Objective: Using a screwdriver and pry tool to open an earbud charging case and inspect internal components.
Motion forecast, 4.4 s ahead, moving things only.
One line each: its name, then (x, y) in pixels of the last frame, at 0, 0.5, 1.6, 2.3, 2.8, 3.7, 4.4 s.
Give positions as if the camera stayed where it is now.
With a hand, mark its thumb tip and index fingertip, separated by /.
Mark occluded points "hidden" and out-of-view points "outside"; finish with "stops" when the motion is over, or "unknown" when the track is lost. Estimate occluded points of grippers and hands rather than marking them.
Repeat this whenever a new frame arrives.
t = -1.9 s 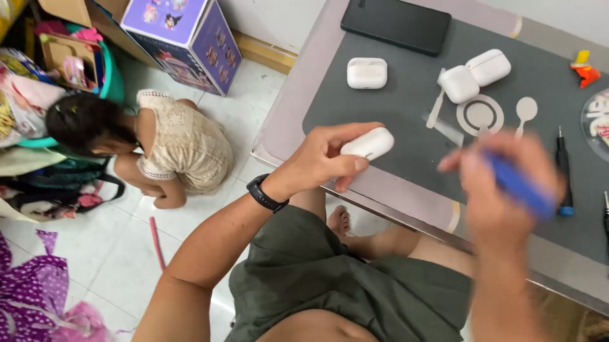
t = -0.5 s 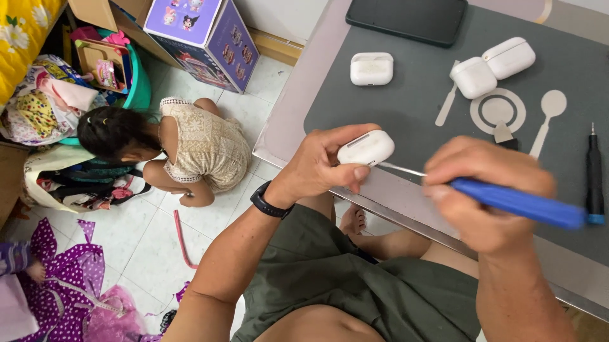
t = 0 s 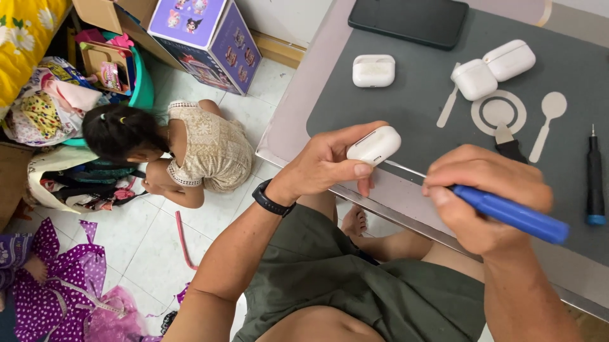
white earbud charging case body: (375, 146) (375, 143) (367, 140) (370, 138) (370, 140) (363, 137) (408, 176)
blue-handled screwdriver: (481, 200) (460, 204) (487, 187) (456, 201) (454, 200) (433, 156) (425, 134)
left hand: (370, 170)/(389, 128) (374, 168)/(389, 126) (363, 152)/(383, 130) (368, 162)/(381, 123) (368, 161)/(383, 123) (360, 150)/(378, 126) (402, 192)/(428, 146)
right hand: (437, 181)/(431, 185) (422, 177)/(416, 183) (449, 152)/(434, 163) (416, 174)/(408, 184) (416, 175)/(404, 184) (453, 148)/(426, 139) (411, 186)/(422, 145)

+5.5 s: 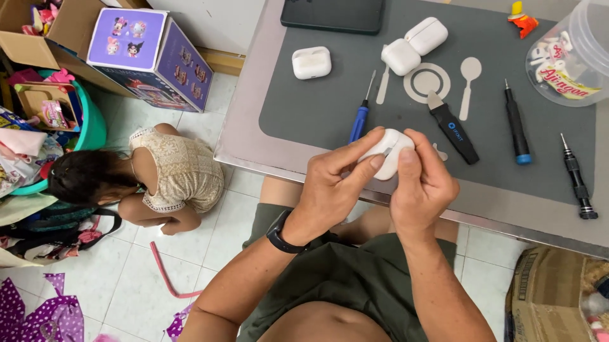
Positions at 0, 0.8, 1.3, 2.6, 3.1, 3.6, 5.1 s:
white earbud charging case body: (389, 155) (402, 166) (408, 168) (399, 154) (390, 163) (381, 166) (388, 158)
white charging case lid: (379, 146) (400, 153) (407, 155) hidden (392, 161) (386, 148) (397, 136)
left hand: (378, 162)/(376, 131) (386, 161)/(397, 138) (406, 191)/(393, 149) (392, 174)/(395, 144) (376, 168)/(387, 146) (366, 150)/(373, 131) (368, 150)/(382, 169)
right hand: (407, 150)/(410, 135) (420, 150)/(423, 146) (449, 163)/(411, 140) (382, 177)/(395, 143) (374, 180)/(379, 166) (373, 178)/(377, 172) (398, 151)/(385, 158)

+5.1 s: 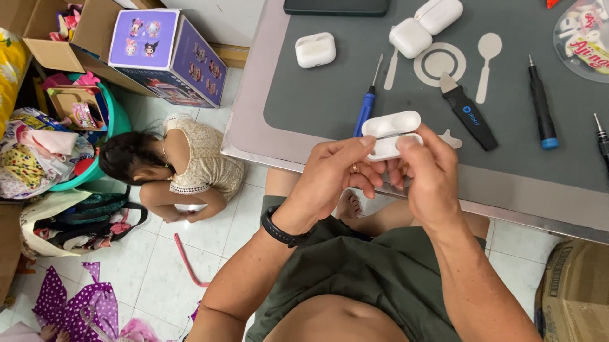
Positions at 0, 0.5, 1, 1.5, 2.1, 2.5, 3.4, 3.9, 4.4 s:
white earbud charging case body: (392, 147) (403, 162) (387, 163) (388, 173) (380, 169) (385, 162) (397, 165) (407, 153) (407, 159)
white charging case lid: (391, 123) (402, 142) (385, 141) (386, 155) (375, 151) (351, 100) stops
left hand: (370, 139)/(386, 159) (377, 163)/(391, 148) (373, 158)/(381, 148) (382, 176)/(382, 160) (373, 162)/(379, 162) (375, 151)/(384, 144) (381, 148)/(393, 143) (366, 136)/(376, 121) (323, 70)/(319, 36)
right hand: (403, 140)/(389, 148) (395, 153)/(396, 163) (405, 161)/(381, 152) (401, 166)/(381, 164) (391, 159)/(385, 170) (388, 154)/(380, 152) (392, 162)/(392, 150) (412, 151)/(406, 140) (410, 156)/(404, 148)

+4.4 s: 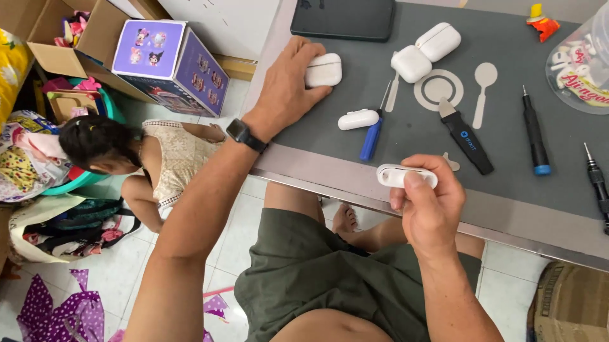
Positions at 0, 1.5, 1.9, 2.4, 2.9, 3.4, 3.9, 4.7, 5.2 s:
white earbud charging case body: (406, 178) (394, 176) (390, 181) (368, 182) (418, 162) (433, 158) (433, 157) (421, 163) (405, 157)
left hand: (326, 88)/(323, 56) (383, 191)/(384, 158) (385, 189)/(386, 166) (348, 177)/(353, 165) (327, 68)/(317, 32) (322, 73)/(331, 53) (318, 57)/(331, 44) (399, 169)/(408, 145) (390, 149)/(397, 135)
right hand: (410, 175)/(403, 167) (387, 193)/(405, 153) (401, 187)/(393, 164) (363, 194)/(368, 167) (419, 166)/(419, 153) (429, 166)/(436, 144) (429, 166)/(435, 143) (414, 178)/(426, 145) (403, 188)/(415, 144)

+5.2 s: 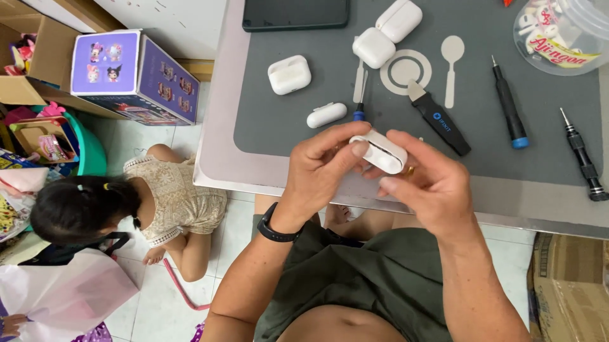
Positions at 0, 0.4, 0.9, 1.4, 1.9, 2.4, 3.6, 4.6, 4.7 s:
white earbud charging case body: (380, 152) (379, 159) (371, 164) (377, 160) (384, 161) (403, 154) (390, 171) (376, 186) (378, 184)
left hand: (362, 147)/(367, 131) (374, 170)/(376, 147) (361, 172)/(362, 150) (366, 169)/(369, 147) (379, 189)/(373, 151) (397, 176)/(395, 148) (397, 190)/(394, 157) (382, 207)/(380, 175) (377, 207)/(376, 172)
right hand: (383, 183)/(389, 135) (384, 167)/(383, 153) (377, 170)/(371, 159) (383, 171)/(375, 158) (399, 161)/(386, 145) (416, 154)/(409, 120) (437, 161)/(396, 138) (387, 201)/(389, 174) (392, 197)/(391, 167)

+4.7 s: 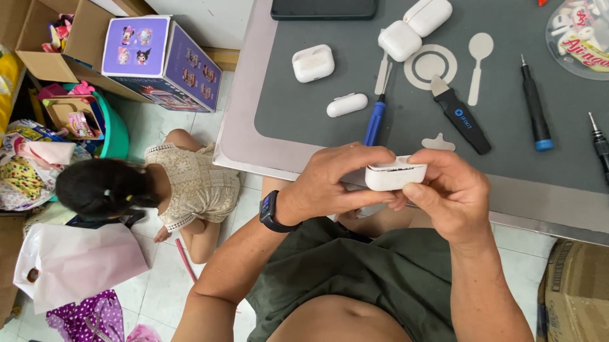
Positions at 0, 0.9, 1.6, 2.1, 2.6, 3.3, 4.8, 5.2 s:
white earbud charging case body: (396, 174) (393, 171) (390, 162) (383, 171) (376, 170) (378, 147) (407, 159) (402, 153)
left hand: (393, 196)/(396, 161) (390, 190)/(395, 157) (385, 178)/(387, 139) (377, 189)/(382, 146) (368, 182)/(373, 151) (375, 139)/(365, 167) (413, 181)/(417, 144) (396, 156)/(403, 147)
right hand: (409, 189)/(410, 159) (403, 186)/(408, 159) (398, 177)/(410, 144) (384, 181)/(397, 153) (376, 183)/(382, 147) (391, 138)/(371, 145) (425, 163)/(426, 132) (408, 163)/(422, 133)

